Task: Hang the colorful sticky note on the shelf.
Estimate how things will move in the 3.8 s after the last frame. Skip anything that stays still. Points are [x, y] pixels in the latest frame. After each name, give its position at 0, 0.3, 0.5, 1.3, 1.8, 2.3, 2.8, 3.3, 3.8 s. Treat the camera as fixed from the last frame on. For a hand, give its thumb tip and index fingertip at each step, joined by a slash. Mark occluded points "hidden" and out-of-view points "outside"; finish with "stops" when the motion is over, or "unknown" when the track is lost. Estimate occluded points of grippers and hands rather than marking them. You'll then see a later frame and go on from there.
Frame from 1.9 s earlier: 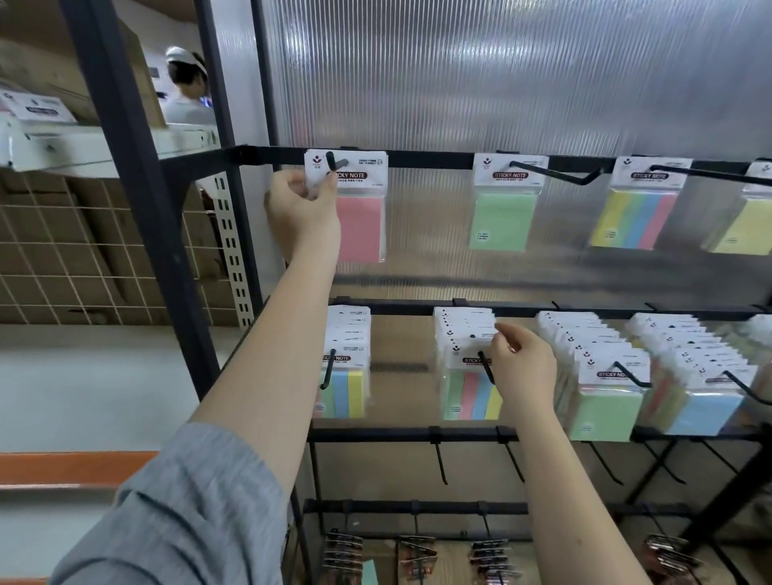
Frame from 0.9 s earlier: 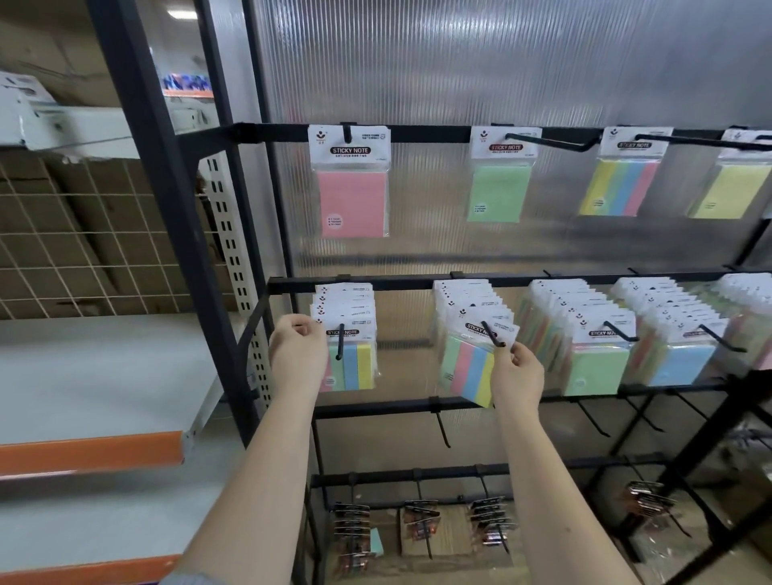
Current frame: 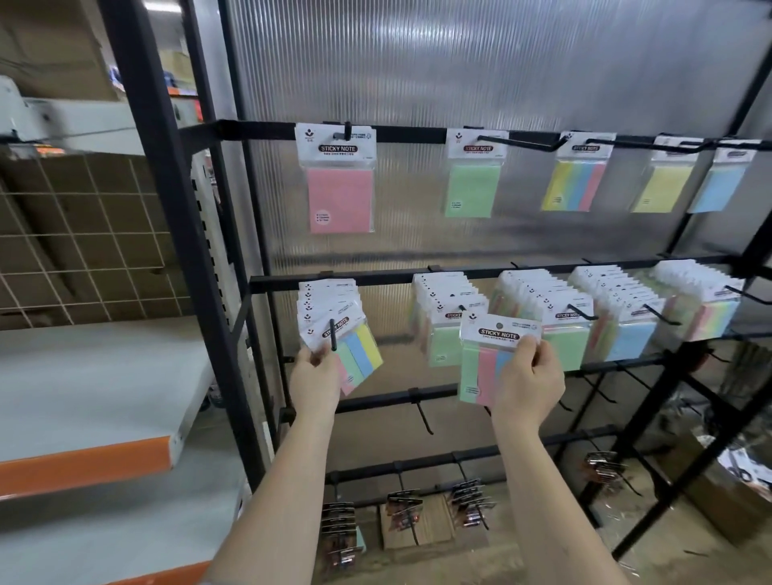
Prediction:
colorful sticky note pack (green, pink, blue, yellow stripes): [495, 362] [497, 358] [499, 363] outside outside outside [726, 189] [667, 188] [599, 175]
colorful sticky note pack (pink, green, blue, yellow stripes): [345, 349] [342, 367] [340, 387] [482, 358] [582, 354] [555, 320] [537, 289] [536, 281] [535, 266]
left hand: [325, 345]/[324, 340] [307, 341]/[322, 356] [302, 346]/[318, 368] [467, 305]/[472, 339] [569, 305]/[584, 343] [543, 277]/[554, 308] [524, 247]/[533, 276] [525, 238]/[530, 267] [524, 226]/[537, 254]
right hand: [534, 337]/[516, 362] [539, 333]/[522, 362] [547, 333]/[531, 368] outside outside outside [724, 145]/[758, 181] [677, 145]/[671, 173] [594, 149]/[618, 160]

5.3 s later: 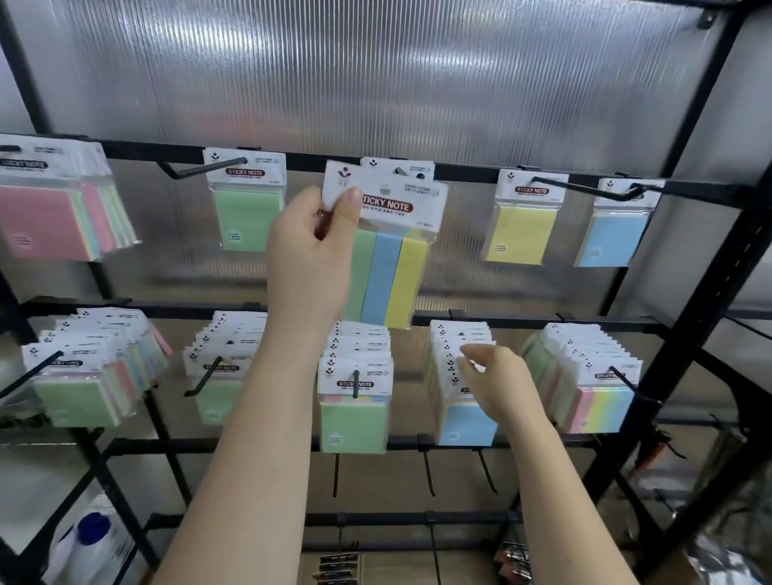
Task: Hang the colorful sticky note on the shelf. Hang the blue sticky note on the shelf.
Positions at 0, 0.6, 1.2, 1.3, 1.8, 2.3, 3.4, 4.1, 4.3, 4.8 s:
colorful sticky note pack (pink, green, blue, yellow stripes): [378, 245] [410, 224] [409, 234] [408, 235] [400, 217] [398, 211] stops
blue sticky note pack: [468, 413] [468, 413] [468, 413] [468, 413] [468, 413] [468, 413] [468, 413] [468, 413] [473, 418] [475, 430]
left hand: [350, 184]/[351, 224] [394, 161]/[390, 201] [390, 176]/[377, 222] [390, 177]/[375, 221] [392, 171]/[374, 198] [392, 167]/[372, 188] [302, 314]/[312, 319] [329, 357]/[338, 359] [318, 365]/[327, 364] [303, 390]/[316, 391]
right hand: [463, 356]/[462, 346] [469, 363]/[465, 350] [469, 367]/[467, 351] [468, 367]/[465, 352] [465, 358]/[464, 341] [466, 348]/[465, 332] [426, 400]/[415, 405] [499, 407]/[498, 391] [501, 409]/[490, 400] [503, 408]/[484, 431]

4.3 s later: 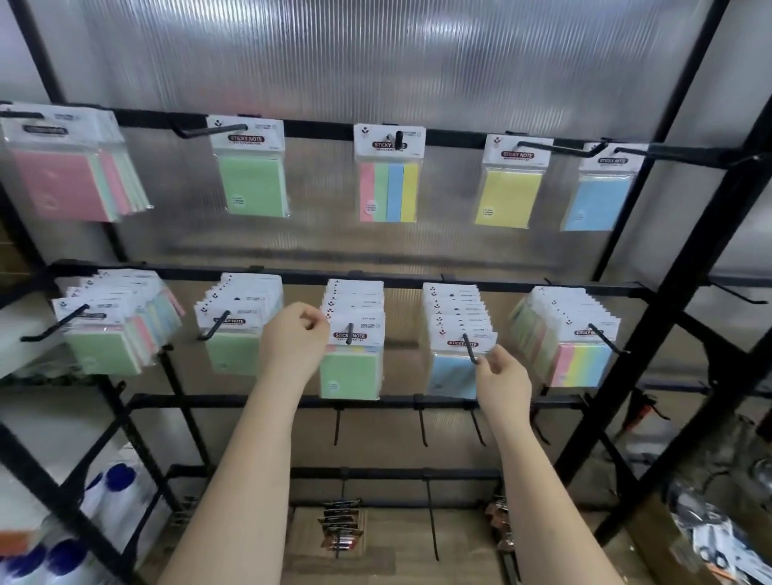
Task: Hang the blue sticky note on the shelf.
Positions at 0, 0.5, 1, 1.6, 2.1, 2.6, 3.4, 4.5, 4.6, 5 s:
blue sticky note pack: [458, 368] [461, 379] [478, 407] [505, 390] [552, 378] [652, 353] [756, 216] [726, 214] [697, 209] [628, 191]
green sticky note pack: [351, 361] [351, 361] [352, 360] [369, 364] [360, 387] [431, 355] [509, 273] [530, 282] [527, 280] [512, 273]
left hand: [316, 317]/[325, 317] [303, 338]/[314, 339] [318, 348]/[320, 335] [344, 352]/[357, 353] [315, 352]/[336, 384] [390, 315]/[407, 353] [488, 236]/[487, 268] [501, 246]/[510, 280] [497, 246]/[505, 279] [483, 240]/[491, 272]
right hand: [484, 361]/[475, 353] [486, 359]/[468, 380] [509, 371]/[504, 398] [537, 355]/[536, 389] [576, 333]/[574, 375] [638, 308]/[645, 338] outside/[763, 198] [730, 164]/[723, 197] [702, 165]/[705, 191] [633, 152]/[646, 171]

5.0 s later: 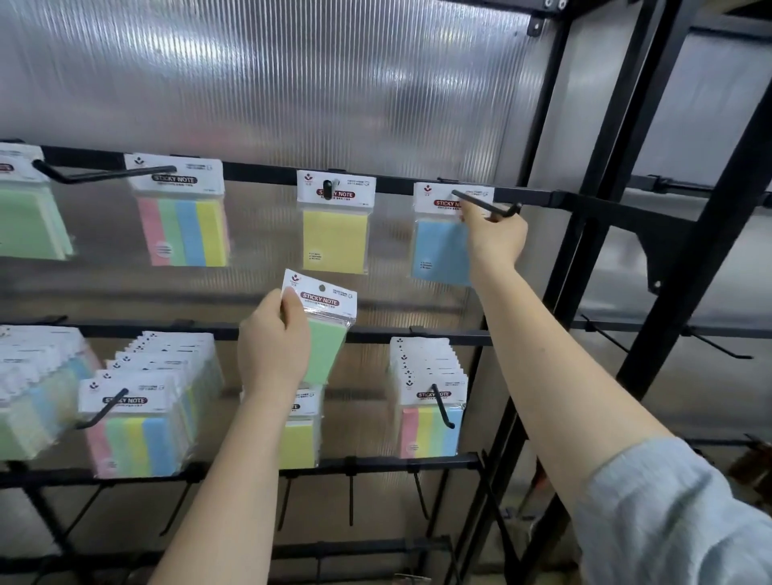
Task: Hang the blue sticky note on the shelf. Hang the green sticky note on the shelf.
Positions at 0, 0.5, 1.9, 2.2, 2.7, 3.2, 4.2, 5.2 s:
green sticky note pack: [317, 329] [305, 342] outside outside outside outside outside outside
left hand: [285, 289]/[286, 329] [269, 304]/[270, 347] outside outside outside outside outside outside
right hand: [461, 194]/[470, 214] [466, 219]/[477, 214] [83, 467]/[121, 433] [86, 402]/[122, 377] [110, 331]/[134, 317] [115, 351]/[139, 336] [126, 351]/[151, 334] [164, 408]/[195, 394]

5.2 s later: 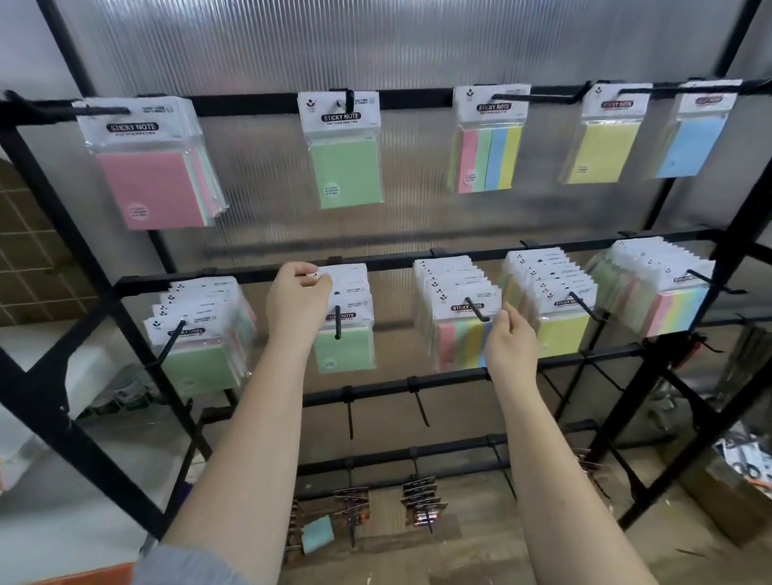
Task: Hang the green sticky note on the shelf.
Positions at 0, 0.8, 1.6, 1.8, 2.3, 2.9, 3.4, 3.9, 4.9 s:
colorful sticky note pack (pink, green, yellow, blue stripes): [466, 333] [461, 348] [476, 352] [470, 345] [484, 373] [547, 352] [716, 320] [674, 269] [579, 148]
green sticky note pack: [344, 339] [344, 339] [352, 339] [350, 339] [337, 378] [350, 344] [456, 352] [447, 334] [396, 281]
left hand: [322, 276]/[317, 270] [304, 316]/[301, 312] [327, 326]/[340, 338] [319, 329]/[335, 342] [303, 331]/[310, 365] [309, 290]/[309, 328] [426, 303]/[428, 333] [419, 288]/[431, 326] [369, 236]/[374, 268]
right hand: [505, 309]/[500, 300] [495, 319]/[496, 354] [530, 324]/[503, 356] [529, 314]/[496, 348] [561, 340]/[529, 395] [628, 302]/[578, 337] outside/[725, 302] [717, 212]/[701, 234] [597, 85]/[643, 129]

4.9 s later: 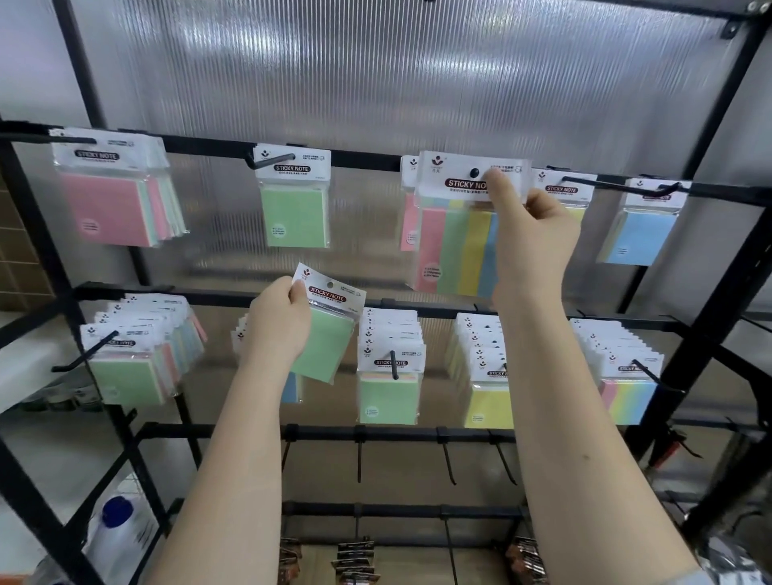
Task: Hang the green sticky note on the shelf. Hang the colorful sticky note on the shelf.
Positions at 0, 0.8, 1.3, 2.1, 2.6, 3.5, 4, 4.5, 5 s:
colorful sticky note pack (pink, green, yellow, blue stripes): [466, 226] [433, 206] stops
green sticky note pack: [322, 324] [327, 313] [326, 312] [308, 416] [234, 340] [244, 213] [266, 219] [286, 197] [298, 197]
left hand: [293, 278]/[295, 309] [300, 267]/[301, 298] [295, 266]/[298, 296] [263, 352]/[264, 407] [192, 271]/[177, 329] [216, 152]/[198, 194] [255, 167]/[251, 189] [280, 160]/[259, 176] [283, 167]/[257, 170]
right hand: [488, 172]/[517, 217] [445, 173]/[451, 186] [462, 188]/[473, 182] [481, 345]/[471, 379] [419, 358]/[416, 340] [387, 355]/[386, 335] [389, 352]/[390, 331] [389, 349]/[398, 329] [400, 338]/[406, 320]

